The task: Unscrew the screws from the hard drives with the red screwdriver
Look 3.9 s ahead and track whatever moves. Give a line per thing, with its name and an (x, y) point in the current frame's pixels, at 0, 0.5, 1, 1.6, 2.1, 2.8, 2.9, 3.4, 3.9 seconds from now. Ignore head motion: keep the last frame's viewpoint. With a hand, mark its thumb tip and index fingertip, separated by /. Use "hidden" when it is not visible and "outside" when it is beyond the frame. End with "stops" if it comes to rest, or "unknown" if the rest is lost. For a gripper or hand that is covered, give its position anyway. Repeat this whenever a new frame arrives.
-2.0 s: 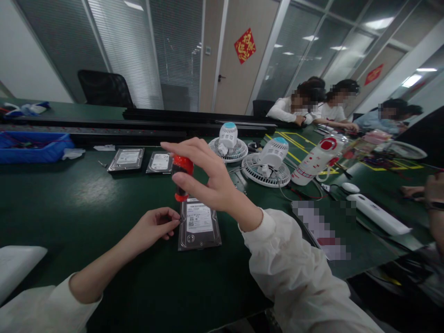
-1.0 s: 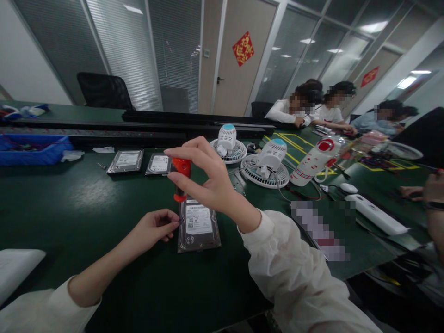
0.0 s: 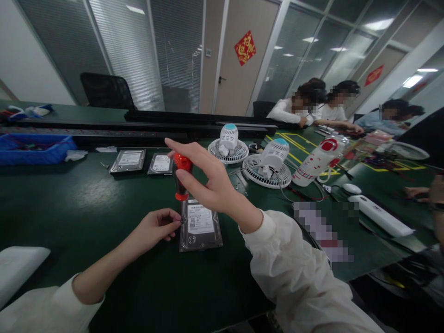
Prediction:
right hand: (183, 169)/(163, 150) (177, 172)/(164, 153) (186, 168)/(163, 149) (175, 175)/(163, 152) (183, 170)/(160, 149) (185, 169)/(161, 147) (185, 168)/(162, 146) (175, 172)/(164, 148) (179, 170)/(163, 147)

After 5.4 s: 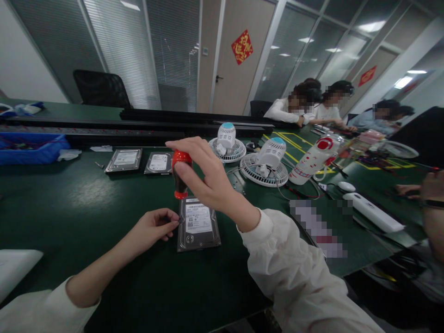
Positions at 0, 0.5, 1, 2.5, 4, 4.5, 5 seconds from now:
right hand: (175, 165)/(165, 149) (185, 163)/(165, 145) (174, 170)/(165, 154) (172, 173)/(159, 149) (178, 168)/(159, 144) (175, 169)/(164, 148) (183, 165)/(161, 145)

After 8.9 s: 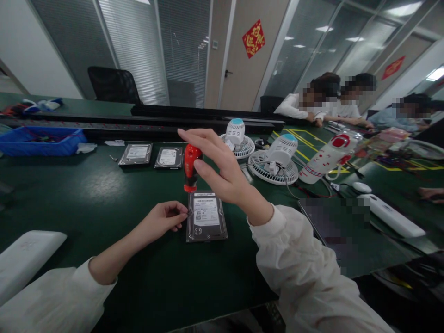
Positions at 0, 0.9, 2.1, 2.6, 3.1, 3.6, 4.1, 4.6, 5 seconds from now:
right hand: (197, 160)/(177, 139) (192, 160)/(179, 136) (198, 159)/(184, 141) (200, 160)/(185, 140) (193, 164)/(183, 140) (196, 162)/(183, 142) (195, 162)/(181, 142) (193, 168)/(179, 146) (187, 169)/(175, 144)

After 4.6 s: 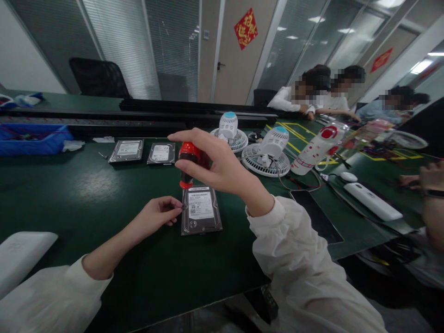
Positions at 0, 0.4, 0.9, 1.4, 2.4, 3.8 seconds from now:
red and black screwdriver: (187, 174) (185, 175) (187, 174) (189, 174) (187, 173) (246, 150)
right hand: (183, 161)/(168, 139) (178, 162)/(164, 137) (184, 156)/(165, 133) (178, 160)/(168, 137) (186, 157)/(166, 130) (247, 156)/(252, 143)

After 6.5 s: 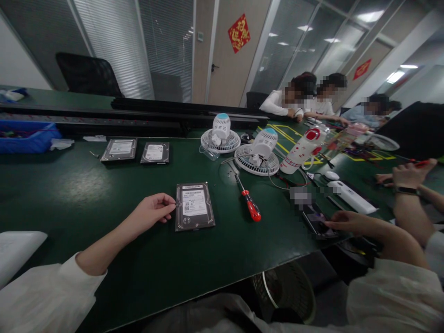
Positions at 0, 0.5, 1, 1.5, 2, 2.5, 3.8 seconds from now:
left hand: (180, 207)/(175, 206) (179, 206)/(174, 206) (178, 205)/(174, 203) (183, 207)/(175, 185) (185, 209)/(177, 185) (177, 190)/(180, 185) (189, 202)/(188, 191)

